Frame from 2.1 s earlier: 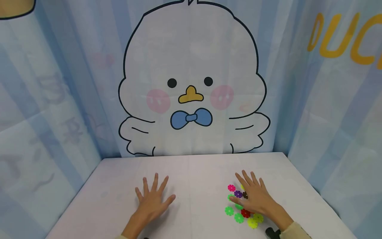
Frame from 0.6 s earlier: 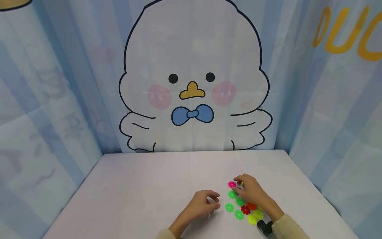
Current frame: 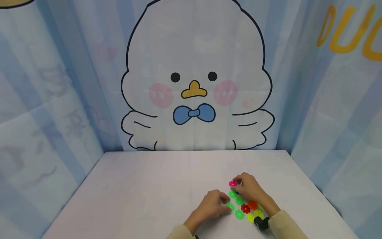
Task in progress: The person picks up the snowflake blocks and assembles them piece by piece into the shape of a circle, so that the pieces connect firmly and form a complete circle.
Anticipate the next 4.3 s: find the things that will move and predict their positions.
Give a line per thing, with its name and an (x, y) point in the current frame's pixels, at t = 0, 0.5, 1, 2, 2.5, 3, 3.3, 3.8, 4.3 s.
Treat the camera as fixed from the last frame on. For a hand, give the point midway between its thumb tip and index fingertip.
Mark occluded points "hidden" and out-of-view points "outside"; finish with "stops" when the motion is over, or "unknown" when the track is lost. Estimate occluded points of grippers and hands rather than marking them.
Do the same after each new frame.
green snowflake block: (230, 207) (230, 207) (229, 207) (226, 207) (210, 196) (194, 189) stops
pink snowflake block: (233, 184) (233, 184) (232, 184) (232, 185) (229, 185) (214, 188) (207, 189) (202, 190) (202, 191)
left hand: (231, 205) (233, 206) (231, 206) (227, 205) (211, 196) (195, 189) stops
right hand: (233, 184) (233, 184) (232, 184) (233, 182) (231, 183) (216, 186) (209, 187) (205, 188) (204, 189)

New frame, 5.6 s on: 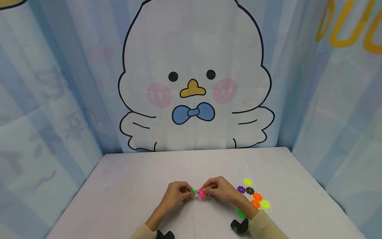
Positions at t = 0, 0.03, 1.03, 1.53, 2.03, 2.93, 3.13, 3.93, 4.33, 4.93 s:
right hand: (204, 190) (204, 190) (203, 191) (204, 191) (203, 191) (202, 190) (202, 191) (235, 176) (247, 178) (247, 181)

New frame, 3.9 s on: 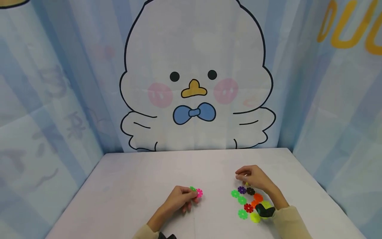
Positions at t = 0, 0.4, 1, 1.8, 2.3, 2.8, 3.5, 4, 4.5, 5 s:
yellow snowflake block: (247, 183) (247, 183) (248, 182) (249, 182) (248, 181) (247, 179) (225, 185) (212, 189) (206, 191) (204, 191)
right hand: (236, 176) (248, 178) (247, 181) (248, 181) (248, 181) (247, 178) (225, 183) (214, 188) (209, 189) (207, 190)

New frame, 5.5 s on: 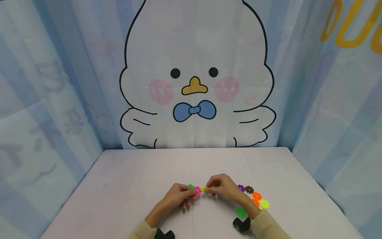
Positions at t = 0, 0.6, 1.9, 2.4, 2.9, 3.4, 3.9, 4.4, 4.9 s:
right hand: (207, 189) (206, 190) (206, 192) (205, 192) (204, 192) (204, 191) (204, 191) (222, 184) (233, 190)

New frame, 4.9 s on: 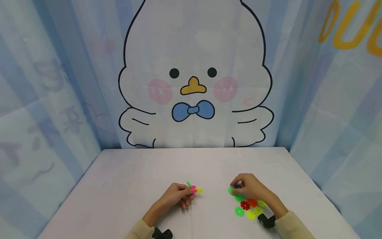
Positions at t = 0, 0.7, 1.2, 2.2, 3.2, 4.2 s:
green snowflake block: (232, 191) (232, 191) (232, 190) (233, 191) (221, 191) (207, 192)
right hand: (231, 189) (229, 191) (229, 191) (232, 190) (223, 189) (211, 190)

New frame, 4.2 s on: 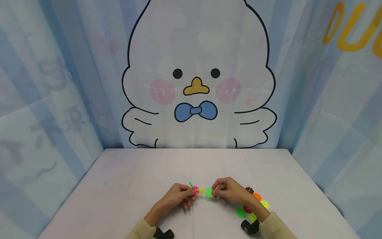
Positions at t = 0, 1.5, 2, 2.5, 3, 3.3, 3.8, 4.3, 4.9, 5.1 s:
green snowflake block: (191, 185) (191, 185) (191, 185) (192, 182) (195, 178) stops
pink snowflake block: (196, 191) (196, 191) (196, 191) (195, 188) (194, 185) (195, 184) stops
green snowflake block: (209, 193) (207, 193) (206, 195) (204, 195) (202, 196) stops
right hand: (213, 191) (211, 192) (210, 195) (207, 193) (206, 194) (205, 194) (205, 194) (211, 191) (228, 185) (233, 184)

